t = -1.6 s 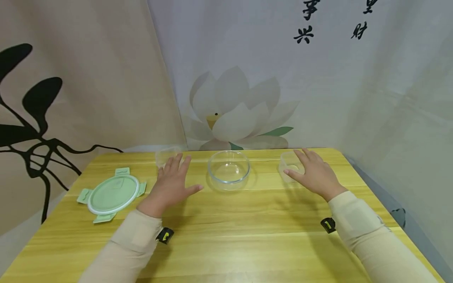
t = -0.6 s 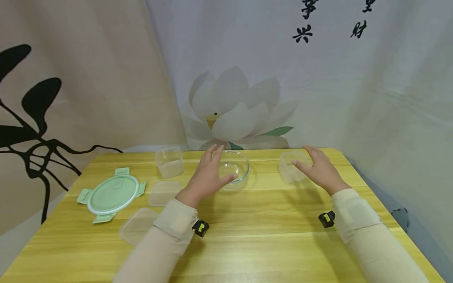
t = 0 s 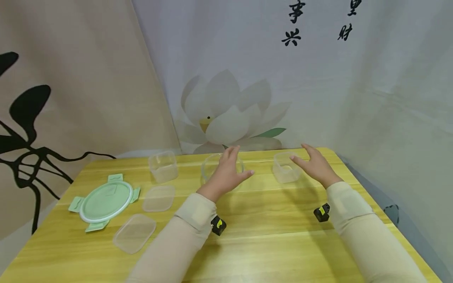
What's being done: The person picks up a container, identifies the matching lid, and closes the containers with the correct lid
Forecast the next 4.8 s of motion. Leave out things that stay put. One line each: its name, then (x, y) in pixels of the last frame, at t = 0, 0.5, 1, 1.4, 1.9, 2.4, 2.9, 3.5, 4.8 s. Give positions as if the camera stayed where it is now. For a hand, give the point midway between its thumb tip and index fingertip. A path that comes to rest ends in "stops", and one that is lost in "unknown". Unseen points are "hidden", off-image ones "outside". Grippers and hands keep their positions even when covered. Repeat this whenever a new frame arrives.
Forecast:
left hand: (242, 158) (252, 156) (260, 157) (265, 158) (268, 160) (270, 163) stops

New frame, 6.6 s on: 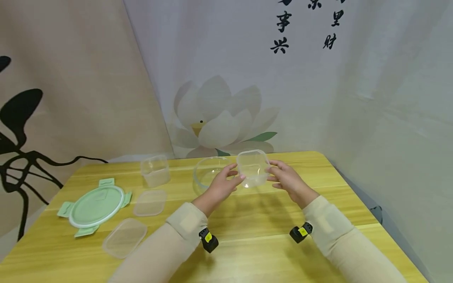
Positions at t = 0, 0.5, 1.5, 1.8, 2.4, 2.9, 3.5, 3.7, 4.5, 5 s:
clear square plastic container: (253, 168) (245, 171) (230, 185) (226, 189) (221, 198) (218, 203) (215, 206) (215, 207) (217, 210) (217, 211)
left hand: (237, 169) (228, 173) (212, 187) (209, 192) (203, 201) (199, 205) (197, 208) (197, 208) (199, 210) (200, 211)
right hand: (263, 165) (255, 167) (240, 181) (236, 186) (231, 194) (227, 200) (224, 203) (224, 203) (226, 206) (226, 208)

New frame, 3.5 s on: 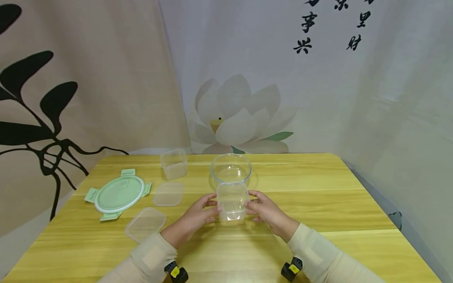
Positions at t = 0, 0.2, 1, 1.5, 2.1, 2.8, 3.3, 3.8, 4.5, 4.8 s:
left hand: (215, 201) (215, 202) (217, 204) (217, 205) (218, 206) (216, 206) (201, 200) (177, 192) (159, 182) (158, 182)

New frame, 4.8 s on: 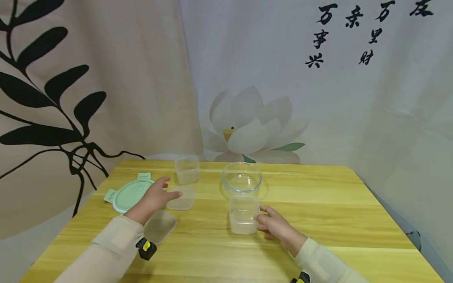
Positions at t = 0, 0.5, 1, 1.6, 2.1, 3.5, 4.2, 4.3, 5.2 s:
translucent square plastic lid: (180, 198) (180, 198) (180, 198) (180, 198) (180, 198) (181, 192) (183, 192) (183, 192) (189, 192)
left hand: (172, 185) (172, 190) (171, 195) (170, 196) (170, 196) (174, 189) (175, 191) (175, 191) (177, 195)

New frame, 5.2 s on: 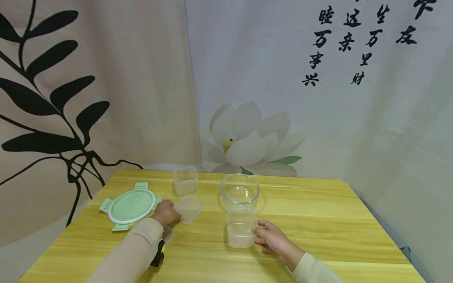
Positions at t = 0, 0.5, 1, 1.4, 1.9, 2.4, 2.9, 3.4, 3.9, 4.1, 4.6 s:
translucent square plastic lid: (187, 209) (187, 208) (186, 207) (188, 206) (191, 201) (196, 197) (202, 197) (207, 197) (213, 195) (216, 195) (222, 196)
left hand: (174, 213) (174, 212) (172, 209) (174, 206) (179, 201) (184, 196) (190, 195) (194, 194) (200, 192) (203, 192) (209, 193)
right hand: (251, 226) (251, 226) (252, 226) (251, 226) (252, 226) (251, 226) (251, 226) (253, 223) (263, 210) (262, 207) (260, 198)

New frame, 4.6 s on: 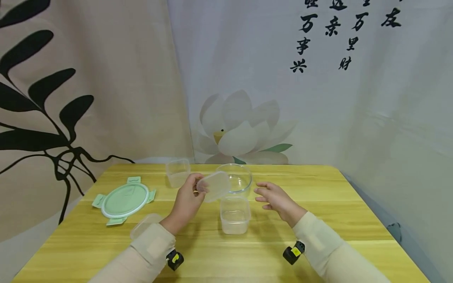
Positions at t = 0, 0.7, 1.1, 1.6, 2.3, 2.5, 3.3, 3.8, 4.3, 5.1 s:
translucent square plastic lid: (214, 186) (219, 186) (224, 188) (229, 191) (232, 196) (231, 196) (235, 195) (237, 199) stops
left hand: (201, 184) (206, 188) (210, 190) (216, 193) (217, 195) (217, 194) (211, 194) (213, 191) (217, 191) (221, 193)
right hand: (251, 186) (243, 182) (239, 181) (235, 185) (236, 188) (236, 188) (240, 186) stops

